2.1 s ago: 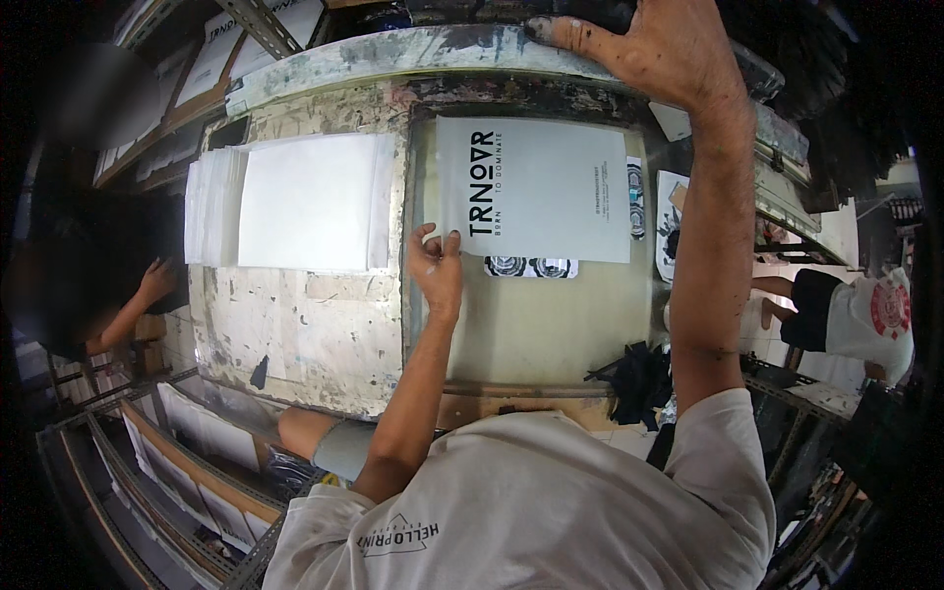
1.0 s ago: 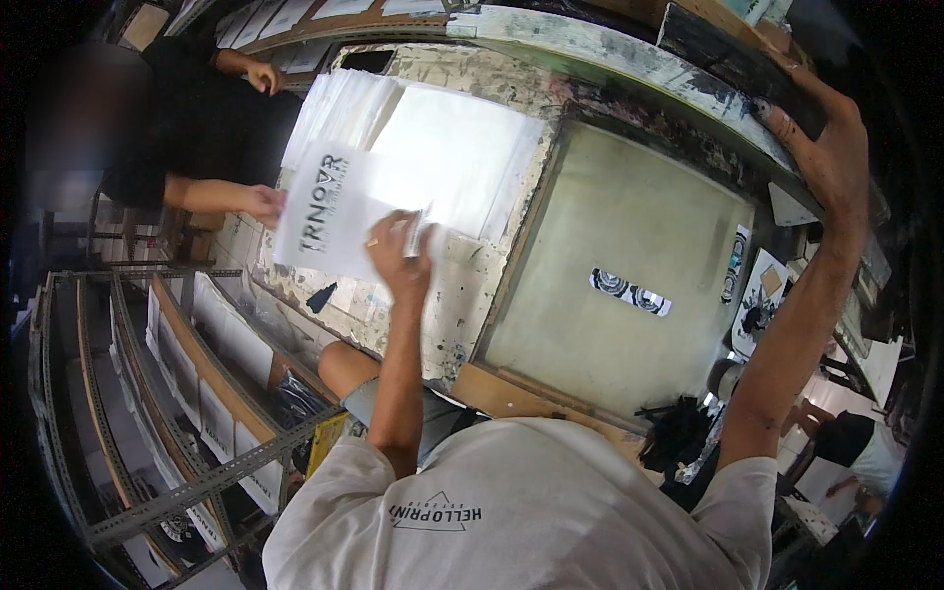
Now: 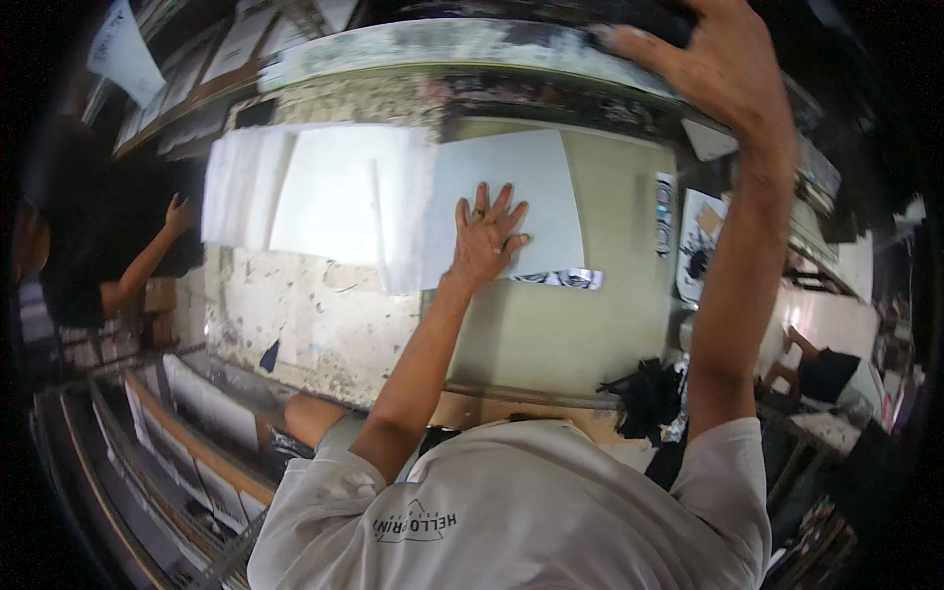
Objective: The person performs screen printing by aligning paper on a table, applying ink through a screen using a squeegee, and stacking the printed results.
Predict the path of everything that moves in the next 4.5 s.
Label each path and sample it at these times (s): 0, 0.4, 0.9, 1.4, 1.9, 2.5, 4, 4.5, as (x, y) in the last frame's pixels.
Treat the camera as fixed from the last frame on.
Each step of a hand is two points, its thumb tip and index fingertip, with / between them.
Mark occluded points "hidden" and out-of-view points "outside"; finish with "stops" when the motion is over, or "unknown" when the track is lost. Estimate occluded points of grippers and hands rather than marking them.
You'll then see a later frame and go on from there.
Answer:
ink-stained screen printing frame: (516, 52) (571, 54) (591, 62) (583, 61) (552, 150) (534, 186) (543, 179) (553, 80)
black inky squeegee: (627, 12) hidden hidden hidden (614, 106) (569, 266) (600, 224) hidden
translucent white sheet: (487, 206) (552, 182) (565, 195) (562, 197) (558, 225) hidden hidden (561, 198)
left hand: (528, 240)/(525, 206) (598, 224)/(603, 191) (604, 245)/(612, 211) (600, 253)/(608, 214) (400, 204)/(346, 165) (434, 302)/(385, 271) (376, 243)/(324, 223) (473, 245)/(458, 240)
right hand: (606, 43)/outside (601, 16)/outside (598, 26)/outside (594, 25)/outside (610, 144)/(596, 77) (560, 284)/(546, 235) (574, 262)/(575, 189) (602, 53)/(628, 2)

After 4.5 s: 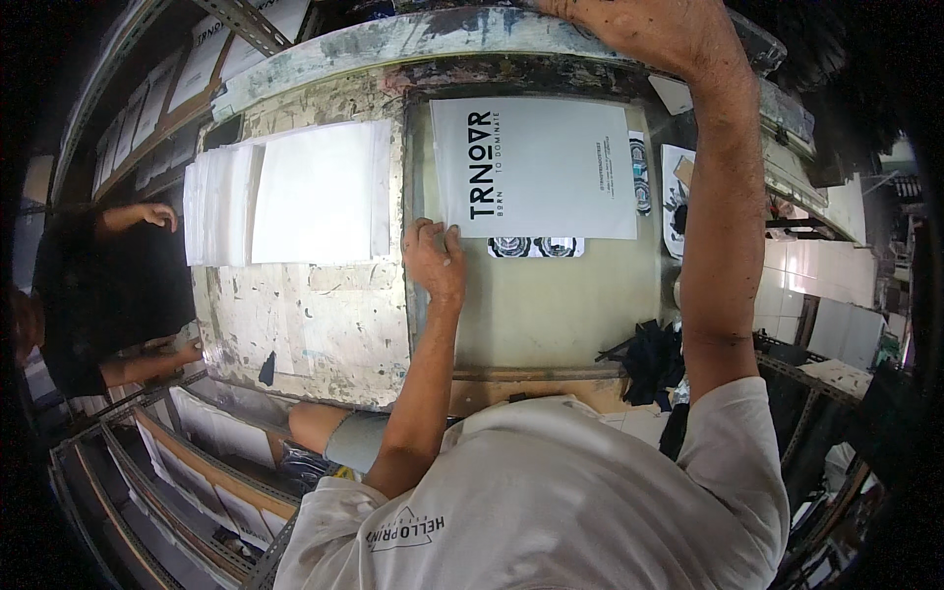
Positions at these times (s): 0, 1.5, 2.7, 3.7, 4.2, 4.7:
ink-stained screen printing frame: (494, 41) (455, 22) (513, 12) (514, 19) (488, 81) (505, 164)
black inky squeegee: hidden outside outside (574, 9) (555, 26) (551, 238)
translucent white sheet: (534, 168) (188, 266) hidden hidden hidden hidden
translucent white sheet: (322, 195) (303, 201) (528, 155) (533, 166) (529, 174) hidden
left hand: (453, 228)/(436, 224) (357, 238)/(349, 236) (575, 204)/(573, 168) (583, 224)/(580, 185) (442, 185)/(382, 148) (413, 287)/(367, 261)
right hand: (538, 6)/outside outside outside outside (547, 64)/outside (539, 244)/(522, 204)

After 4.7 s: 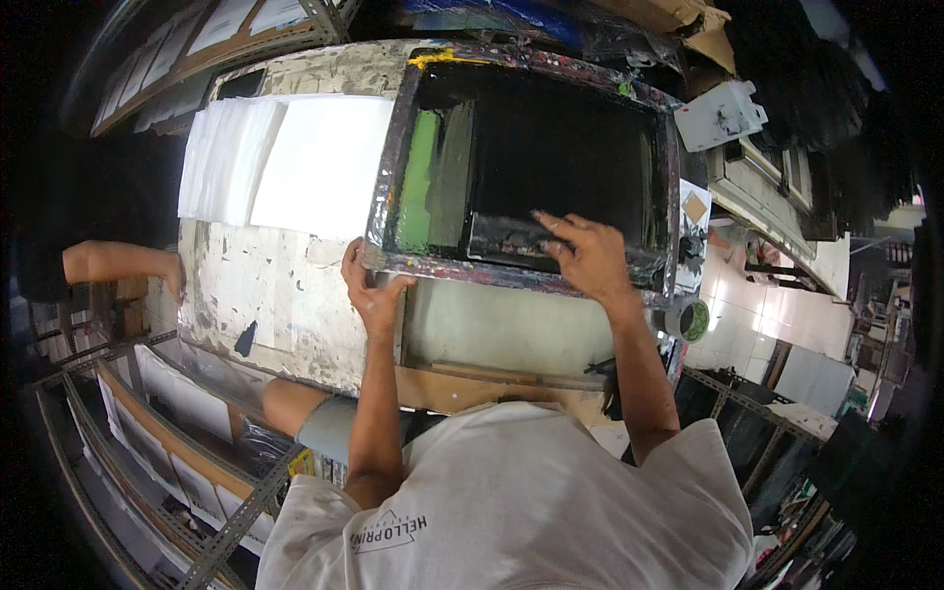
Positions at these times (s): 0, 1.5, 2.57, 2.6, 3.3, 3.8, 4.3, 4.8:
ink-stained screen printing frame: (527, 170) (549, 177) (582, 35) (581, 33) (525, 17) (521, 8) (534, 10) (540, 12)
black inky squeegee: (561, 248) (578, 252) hidden hidden outside outside outside outside
translucent white sheet: hidden hidden (584, 168) (580, 167) (312, 217) (130, 157) (130, 157) hidden
translucent white sheet: (320, 167) (320, 167) (320, 167) (320, 167) (320, 167) (326, 171) (329, 170) (429, 191)
left hand: (413, 277)/(369, 244) (379, 256)/(340, 231) (440, 199)/(421, 186) (434, 196)/(414, 184) (248, 266)/(224, 275) (349, 208)/(345, 208) (323, 197)/(321, 197) (473, 226)/(464, 199)
right hand: (548, 252)/(539, 211) (548, 262)/(541, 213) outside outside (616, 1)/outside outside (617, 0)/outside outside

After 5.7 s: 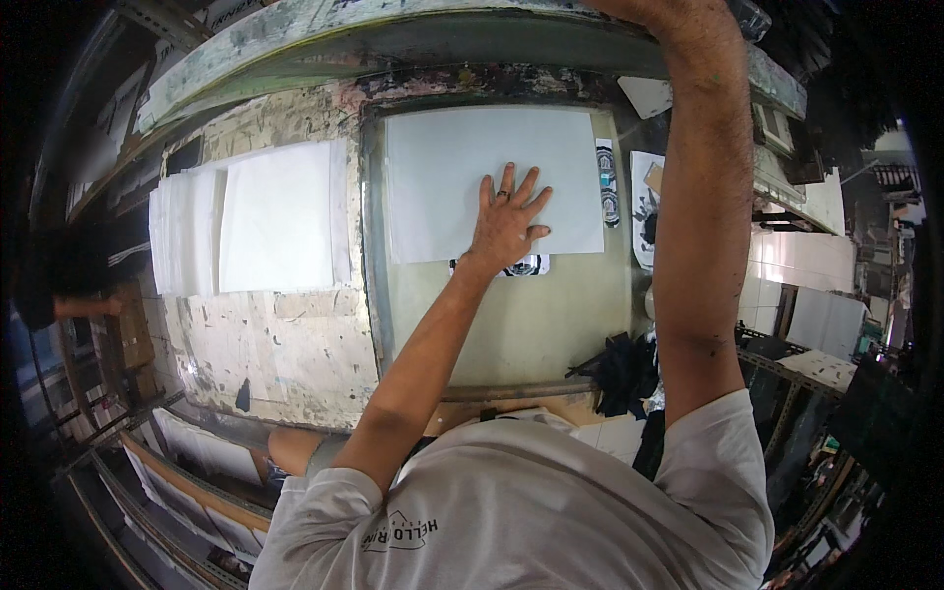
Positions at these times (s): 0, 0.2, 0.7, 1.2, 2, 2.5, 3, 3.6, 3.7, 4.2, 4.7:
ink-stained screen printing frame: (465, 29) (465, 27) (433, 112) (462, 183) (462, 178) (464, 177) (456, 120) (453, 48) (450, 46) (394, 37) (395, 34)
black inky squeegee: hidden hidden (493, 48) (510, 259) (494, 75) (512, 219) (529, 76) outside outside outside outside
translucent white sheet: (494, 183) (495, 183) (484, 208) (484, 208) (484, 208) (484, 208) (484, 208) (493, 185) (493, 183) (323, 246) (165, 316)
left hand: (546, 232)/(550, 191) (549, 233)/(551, 193) (346, 216)/(282, 187) (376, 312)/(329, 288) (378, 316)/(332, 295) (360, 313)/(318, 293) (325, 229)/(295, 215) (402, 237)/(382, 229) (395, 231)/(372, 224) (251, 324)/(234, 321) (321, 262)/(310, 256)
right hand: outside outside (490, 86)/(482, 11) (501, 271)/(479, 231) (489, 82)/(469, 51) (502, 226)/(475, 199) (475, 128)/(478, 38) (460, 21)/outside (460, 13)/outside (509, 11)/outside (497, 10)/outside

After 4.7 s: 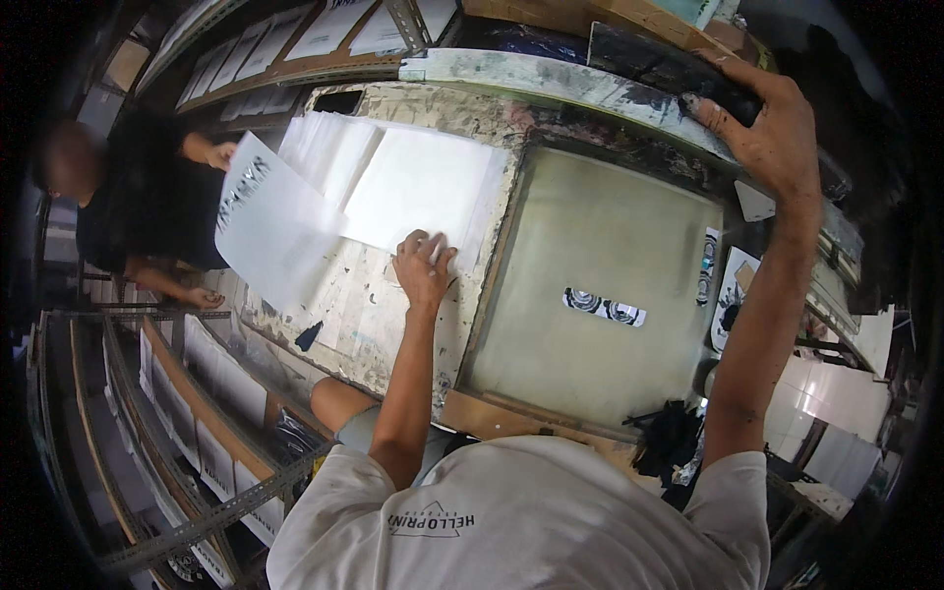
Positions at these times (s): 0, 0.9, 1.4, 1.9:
ink-stained screen printing frame: (619, 91) (631, 98) (671, 112) (655, 112)
black inky squeegee: (681, 71) (698, 71) (724, 94) (716, 91)
translucent white sheet: (425, 196) (552, 219) (614, 233) (616, 235)
left hand: (448, 246)/(441, 237) (595, 274)/(600, 244) (654, 296)/(666, 266) (656, 310)/(668, 279)

